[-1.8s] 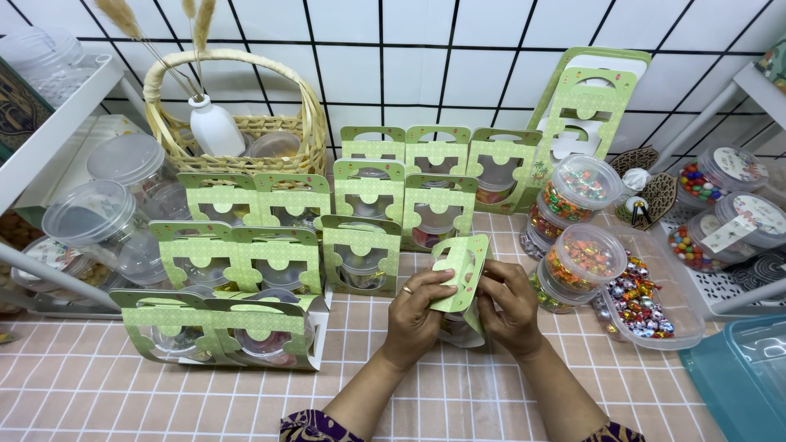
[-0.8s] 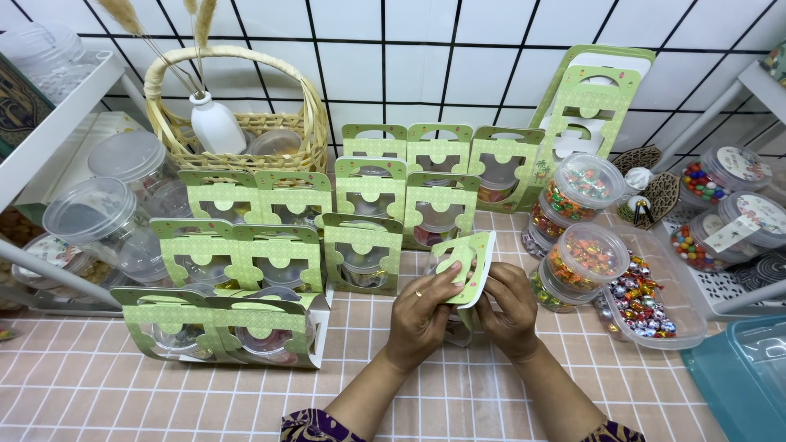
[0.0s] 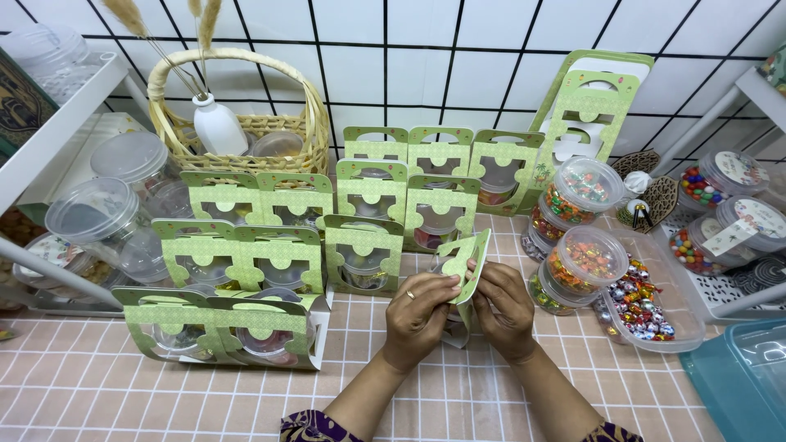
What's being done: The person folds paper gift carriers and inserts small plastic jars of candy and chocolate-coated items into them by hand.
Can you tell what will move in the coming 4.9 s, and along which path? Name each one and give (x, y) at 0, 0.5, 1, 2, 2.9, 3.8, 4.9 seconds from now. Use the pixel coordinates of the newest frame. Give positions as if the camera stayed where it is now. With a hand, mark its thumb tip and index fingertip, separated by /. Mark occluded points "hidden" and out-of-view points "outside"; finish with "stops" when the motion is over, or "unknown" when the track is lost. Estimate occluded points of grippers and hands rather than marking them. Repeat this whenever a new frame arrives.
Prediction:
green paper gift carrier with candy jar: (461, 290) (464, 299) (457, 308) (458, 309) (466, 301) (512, 278) (398, 329)
left hand: (452, 293)/(463, 292) (447, 295)/(453, 289) (431, 280)/(435, 280) (436, 284)/(438, 288) (457, 341)/(443, 323) (454, 302)/(447, 292) (380, 295)/(393, 286)
right hand: (469, 285)/(466, 274) (480, 269)/(501, 244) (484, 274)/(472, 270) (479, 278)/(472, 269) (490, 278)/(489, 274) (574, 249)/(575, 247) (463, 278)/(447, 277)

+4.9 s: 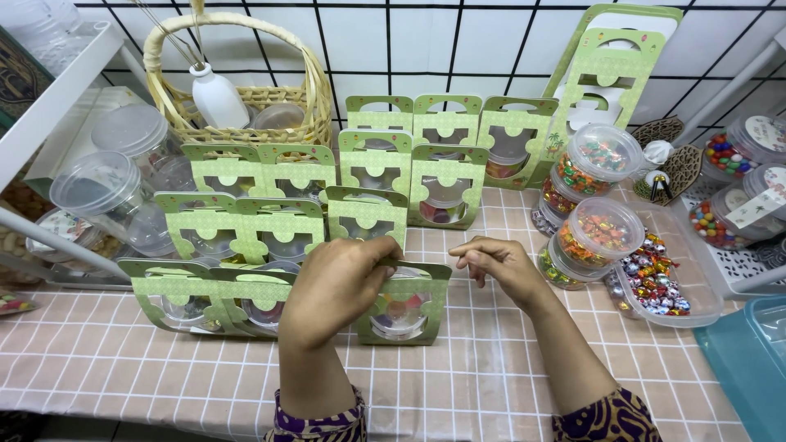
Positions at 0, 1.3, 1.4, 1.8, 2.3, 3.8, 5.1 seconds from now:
green paper gift carrier with candy jar: (403, 303) (366, 291) (366, 291) (369, 290) (369, 291) (366, 291) (360, 291)
left hand: (384, 269)/(398, 261) (346, 259)/(363, 248) (345, 259)/(362, 250) (346, 255)/(363, 246) (343, 258)/(360, 250) (341, 253)/(360, 245) (475, 253)/(466, 225)
right hand: (471, 253)/(455, 253) (403, 269)/(397, 263) (404, 268)/(396, 263) (413, 255)/(409, 250) (431, 235)/(430, 228) (511, 192)/(518, 180) (504, 193)/(512, 176)

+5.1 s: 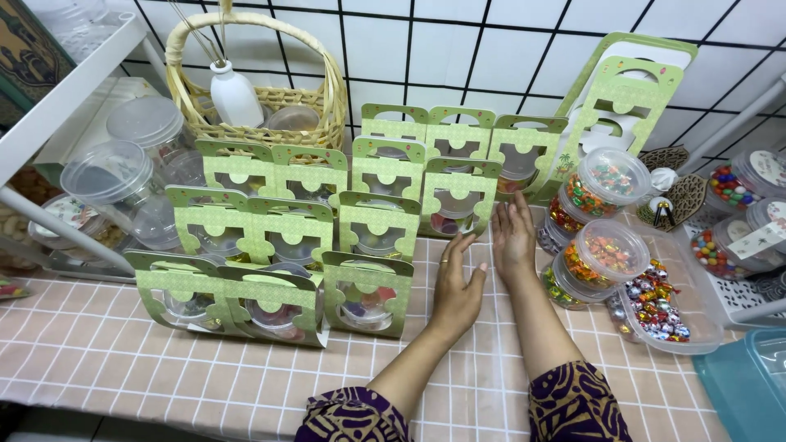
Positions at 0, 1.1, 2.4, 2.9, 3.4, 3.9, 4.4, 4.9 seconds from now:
green and white foldable paper carrier: (612, 125) (621, 125) (559, 176) (486, 203) (520, 194) (469, 194) (494, 206) (501, 203)
left hand: (482, 266)/(474, 238) (463, 257)/(473, 254) (456, 264)/(431, 226) (450, 243)/(448, 253) (480, 264)/(437, 228) (462, 269)/(465, 249) (456, 259)/(455, 242) (448, 256)/(445, 234)
right hand: (512, 209)/(519, 193) (649, 134)/(652, 121) (608, 187)/(618, 169) (490, 230)/(540, 201) (527, 237)/(536, 233) (511, 255)/(516, 230) (497, 243)/(496, 248) (511, 234)/(505, 241)

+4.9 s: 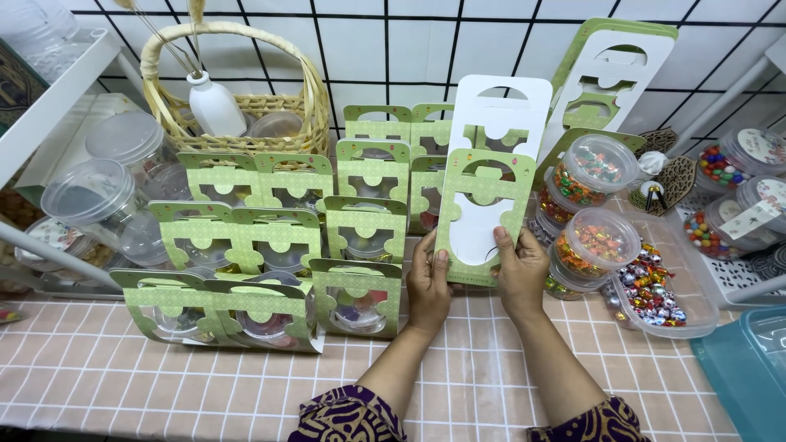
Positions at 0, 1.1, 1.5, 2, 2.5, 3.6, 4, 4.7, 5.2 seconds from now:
green and white foldable paper carrier: (488, 196) (493, 200) (500, 194) (482, 170) (520, 225) (488, 224) (482, 223) (476, 222) (485, 223)
left hand: (438, 253)/(435, 231) (467, 272)/(460, 264) (458, 269)/(449, 245) (456, 263)/(415, 231) (461, 276)/(453, 241) (438, 251)/(443, 239) (446, 250)/(459, 257) (435, 247)/(447, 259) (438, 253)/(446, 252)
right hand: (500, 227)/(495, 234) (504, 236)/(514, 222) (505, 234)/(513, 217) (503, 248)/(515, 244) (479, 282)/(461, 259) (528, 230)/(506, 239) (516, 208)/(489, 228) (507, 232)/(497, 248) (522, 225)/(506, 242)

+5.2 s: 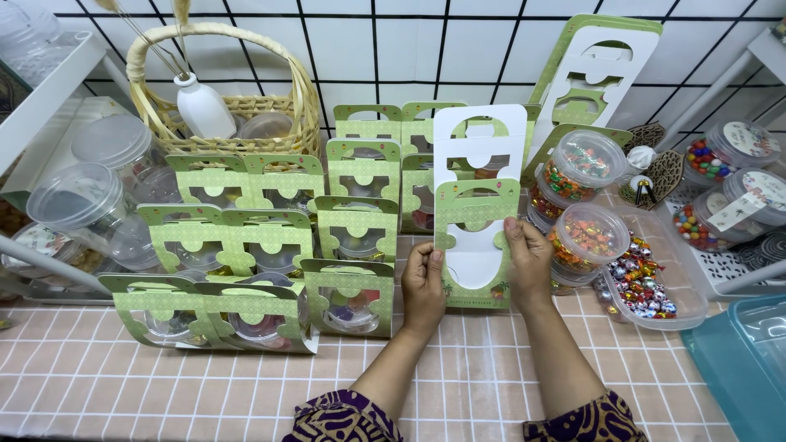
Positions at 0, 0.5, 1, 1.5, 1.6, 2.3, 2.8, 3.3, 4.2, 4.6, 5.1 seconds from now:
green and white foldable paper carrier: (476, 221) (471, 227) (523, 207) (507, 212) (509, 215) (490, 239) (409, 204) (446, 196) (482, 190) (512, 187) (482, 205)
left hand: (431, 252)/(439, 251) (425, 251)/(437, 258) (458, 257)/(445, 240) (431, 249)/(433, 245) (430, 249)/(431, 246) (476, 280)/(464, 255) (456, 260)/(473, 246) (445, 256)/(465, 262) (454, 261)/(470, 252) (437, 252)/(448, 229) (436, 254)/(435, 235)
right hand: (513, 222)/(498, 239) (499, 231)/(492, 242) (553, 221)/(547, 213) (557, 228)/(527, 203) (561, 226)/(533, 198) (578, 234)/(551, 217) (474, 268)/(450, 250) (495, 236)/(503, 222) (517, 220)/(515, 206) (518, 220)/(521, 208) (544, 234)/(516, 227)

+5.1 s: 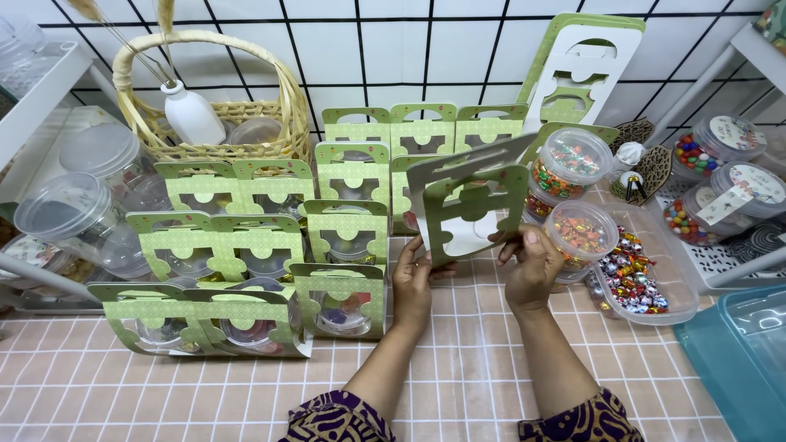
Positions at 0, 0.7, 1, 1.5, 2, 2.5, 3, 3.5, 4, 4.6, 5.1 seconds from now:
green and white foldable paper carrier: (473, 205) (452, 231) (453, 234) (452, 240) (455, 244) (458, 245) (456, 253) (452, 253) stops
clear jar of green and orange candy: (571, 163) (571, 163) (571, 163) (571, 163) (571, 163) (569, 164) (572, 162) (479, 296) (458, 309) stops
left hand: (428, 255)/(427, 236) (422, 254)/(412, 233) (426, 257)/(413, 232) (427, 263)/(409, 229) (433, 275)/(407, 227) (436, 277)/(417, 229) (434, 260)/(419, 232) (417, 258)/(403, 229) (413, 254)/(415, 237) (436, 257)/(424, 239) (418, 255)/(414, 235)
right hand: (534, 232)/(506, 226) (479, 250)/(485, 194) (471, 246)/(471, 216) (497, 231)/(484, 217) (516, 217)/(500, 209) (579, 187)/(595, 172) (546, 168)/(600, 158) (491, 329)/(487, 274) (464, 312)/(460, 279) (475, 259)/(475, 232) (487, 254)/(502, 200)

